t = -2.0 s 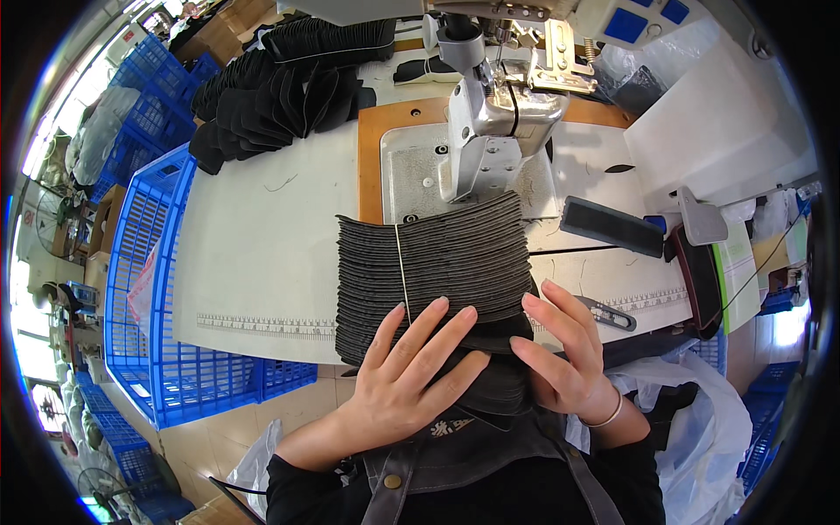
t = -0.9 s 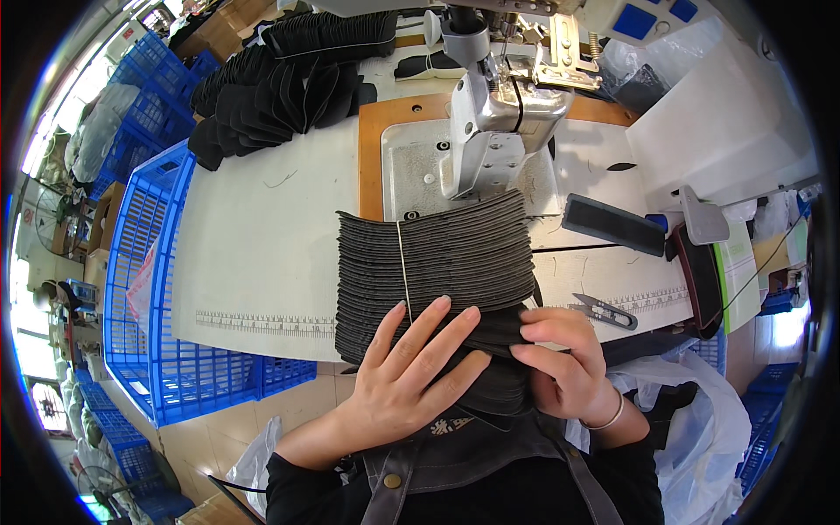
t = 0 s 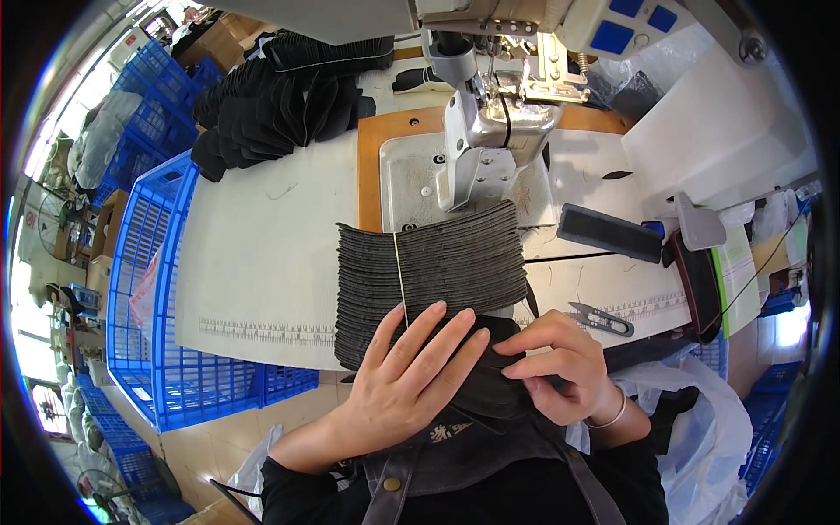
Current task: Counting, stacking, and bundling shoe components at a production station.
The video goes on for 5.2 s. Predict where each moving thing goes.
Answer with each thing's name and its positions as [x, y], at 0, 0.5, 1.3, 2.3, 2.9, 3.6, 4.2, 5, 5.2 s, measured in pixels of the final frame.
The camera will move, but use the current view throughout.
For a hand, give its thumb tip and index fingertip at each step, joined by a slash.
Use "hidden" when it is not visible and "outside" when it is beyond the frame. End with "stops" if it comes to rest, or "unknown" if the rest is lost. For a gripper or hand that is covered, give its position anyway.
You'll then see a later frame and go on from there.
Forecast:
left hand: [450, 375]/[476, 338] [452, 372]/[473, 339] [450, 383]/[468, 347] [444, 372]/[475, 334] [458, 378]/[472, 327] [462, 378]/[471, 332] [447, 373]/[475, 325] [463, 379]/[473, 312] [465, 379]/[471, 313]
right hand: [528, 376]/[510, 371] [530, 326]/[513, 303] [525, 337]/[513, 326] [519, 343]/[511, 333] [532, 310]/[517, 280] [525, 324]/[518, 307] [523, 334]/[516, 322] [530, 308]/[516, 284] [529, 310]/[518, 288]

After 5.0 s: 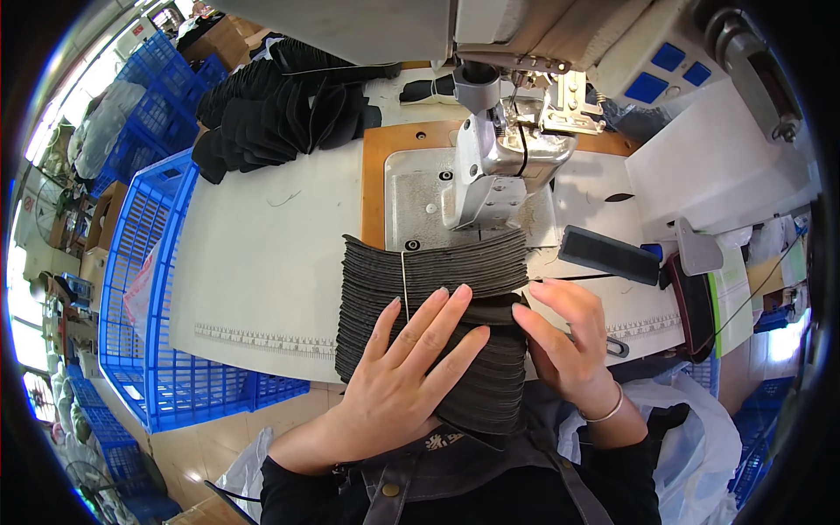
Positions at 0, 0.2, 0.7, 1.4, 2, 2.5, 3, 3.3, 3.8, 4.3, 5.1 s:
left hand: [462, 396]/[474, 332] [463, 396]/[473, 332] [460, 396]/[473, 334] [443, 385]/[476, 315] [455, 396]/[472, 318] [449, 388]/[474, 316] [447, 388]/[473, 315] unknown
right hand: [530, 329]/[518, 306] [529, 331]/[520, 310] [523, 335]/[517, 318] [524, 349]/[520, 346] [533, 315]/[523, 286] [523, 325]/[522, 306] [523, 322]/[522, 305] [524, 321]/[522, 308] [527, 323]/[514, 302] [527, 331]/[513, 306] [535, 314]/[524, 290]

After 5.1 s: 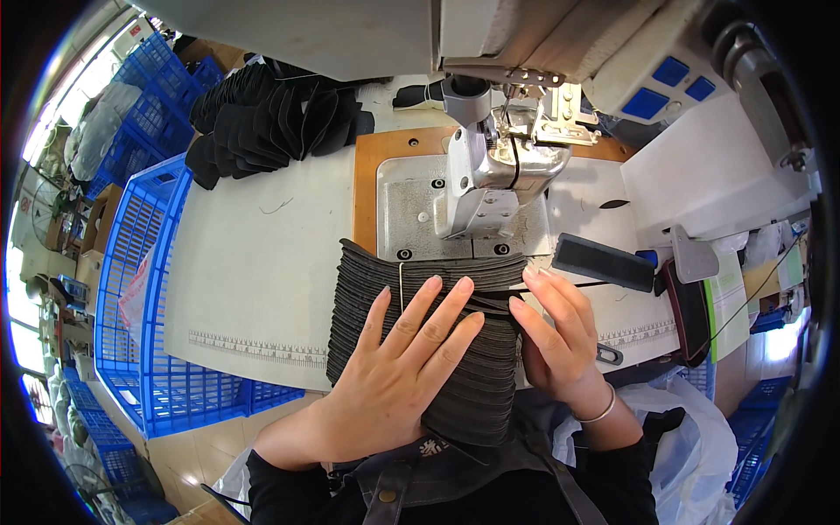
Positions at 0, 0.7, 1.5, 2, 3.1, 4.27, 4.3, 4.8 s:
banded stack of wide dark gray shoe pieces: [425, 337] [426, 336] [424, 337] [423, 340] [420, 342] [439, 333] [437, 338] [444, 374]
left hand: [438, 395]/[470, 316] [435, 396]/[471, 317] [433, 393]/[470, 314] [445, 401]/[471, 318] [449, 404]/[469, 315] [417, 363]/[482, 253] [417, 361]/[488, 257] [438, 397]/[531, 373]
right hand: [528, 323]/[516, 300] [526, 332]/[515, 310] [525, 333]/[514, 312] [515, 335]/[515, 299] [515, 327]/[516, 295] [471, 412]/[452, 381] [479, 404]/[450, 377] [541, 363]/[455, 367]

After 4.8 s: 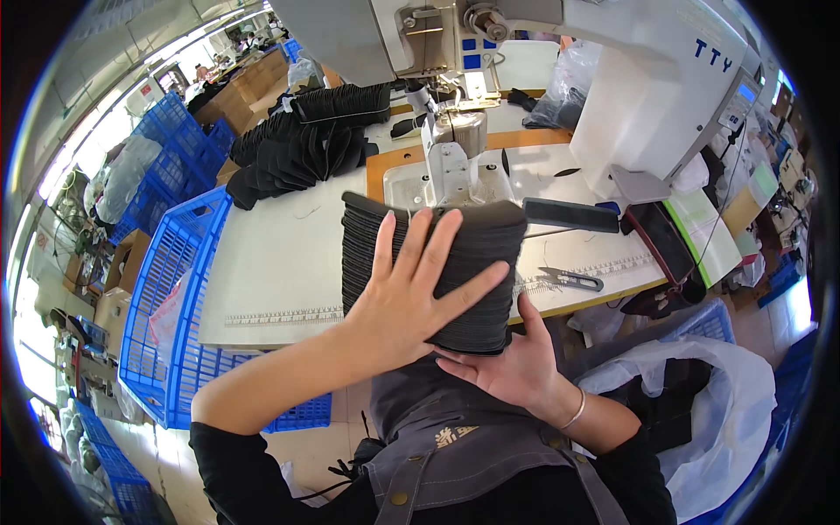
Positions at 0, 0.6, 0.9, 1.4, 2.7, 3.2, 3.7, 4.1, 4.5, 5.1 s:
banded stack of wide dark gray shoe pieces: [433, 273] [426, 220] stops
dark rectangular sharpening stone: [571, 215] [571, 215] [566, 216] [584, 201] [593, 218] stops
small black leaf-shaped scrap: [567, 172] [567, 172] [567, 172] hidden hidden [503, 170] [552, 228] [562, 243] [621, 354] hidden
small black leaf-shaped scrap: [505, 161] [505, 161] [505, 161] [505, 161] hidden [512, 170] [553, 228] [566, 245] [624, 355] hidden
small black leaf-shaped scrap: [570, 240] [570, 240] [570, 240] [570, 240] [570, 240] [570, 240] [570, 240] [565, 247] [621, 355] hidden
left hand: [440, 327]/[501, 266] [429, 287]/[465, 253] [419, 285]/[445, 257] [442, 306]/[464, 278] [505, 328]/[521, 313] [499, 339]/[517, 325] [481, 350]/[496, 337] [489, 355]/[505, 345] [475, 360]/[492, 352] [501, 373]/[522, 367]
right hand: [524, 290]/[451, 303] [569, 300]/[567, 277] [602, 241]/[603, 224] [594, 238]/[607, 223] [483, 161]/[496, 156] [511, 175]/[514, 166] [557, 229]/[555, 220] [573, 248]/[571, 236] [630, 357]/[622, 353] [619, 324]/[621, 321]

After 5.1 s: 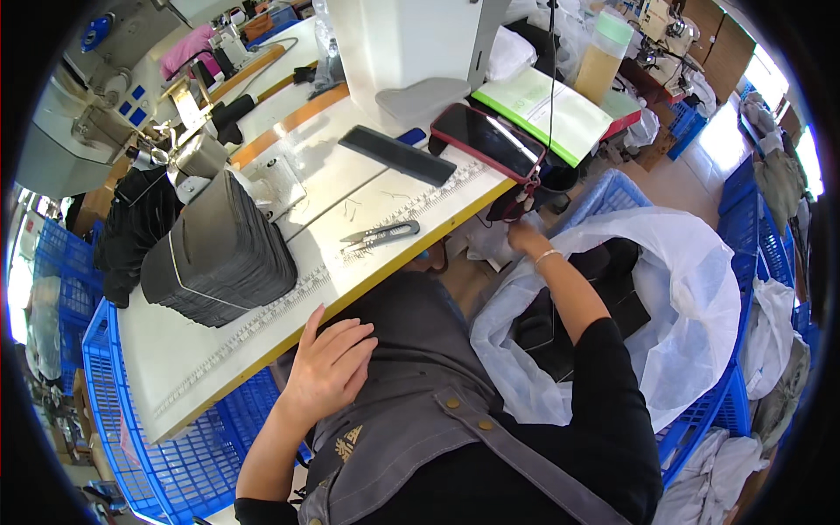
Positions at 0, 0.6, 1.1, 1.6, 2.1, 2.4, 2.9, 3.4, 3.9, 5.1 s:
left hand: [358, 359]/[370, 346] [379, 347]/[391, 331] [380, 329]/[391, 312] [396, 329]/[411, 314] [387, 348]/[400, 334] [392, 344]/[405, 330] [396, 346]/[410, 333] [390, 345]/[402, 331] [389, 342]/[401, 327] [426, 342]/[434, 326]
right hand: [508, 238]/[511, 234] [502, 214]/[504, 212] [487, 239]/[487, 235] [516, 259]/[514, 245] [598, 318]/[631, 287] [595, 325]/[623, 282] [594, 323]/[620, 281] [611, 308]/[621, 277] [602, 327]/[626, 283] [599, 305]/[646, 279]

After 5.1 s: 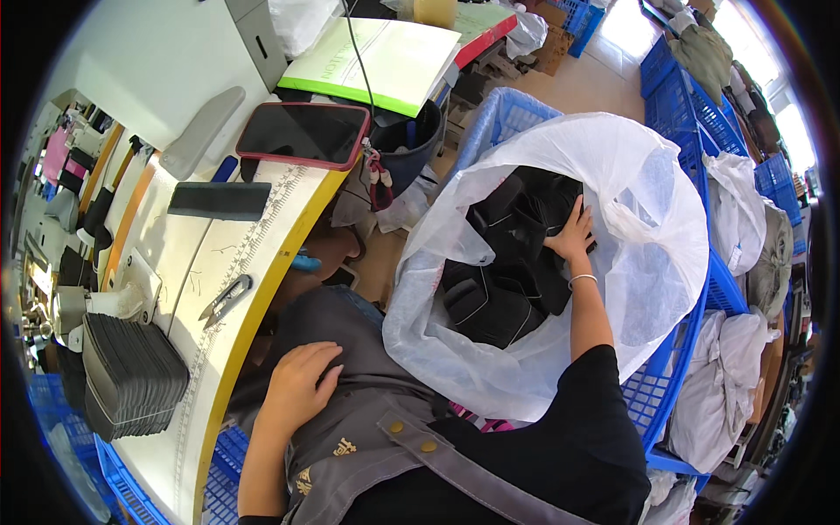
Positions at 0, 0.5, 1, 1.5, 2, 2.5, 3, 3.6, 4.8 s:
banded bundle of narrow black shoe pieces: [567, 220] [566, 213] [509, 290] [146, 305] [153, 299] [168, 296] [156, 307] [185, 273] [191, 263]
metal thread snips: [227, 299] [227, 299] [227, 299] [227, 299] [163, 401] [137, 463] [143, 473] stops
left hand: [336, 371]/[336, 353] [325, 373]/[323, 354] [402, 393]/[352, 299] [291, 371]/[253, 272] [269, 320]/[248, 300] [149, 481]/[141, 474] [154, 456]/[118, 445] [232, 342]/[159, 271] [175, 191]/[160, 193]
right hand: [534, 238]/[579, 195] [566, 234]/[600, 211] [502, 247]/[517, 178] [231, 329]/[99, 196] [175, 269]/[106, 257] [227, 249]/[139, 267] [229, 304]/[183, 236] [251, 257]/[251, 246] [252, 302]/[239, 222]

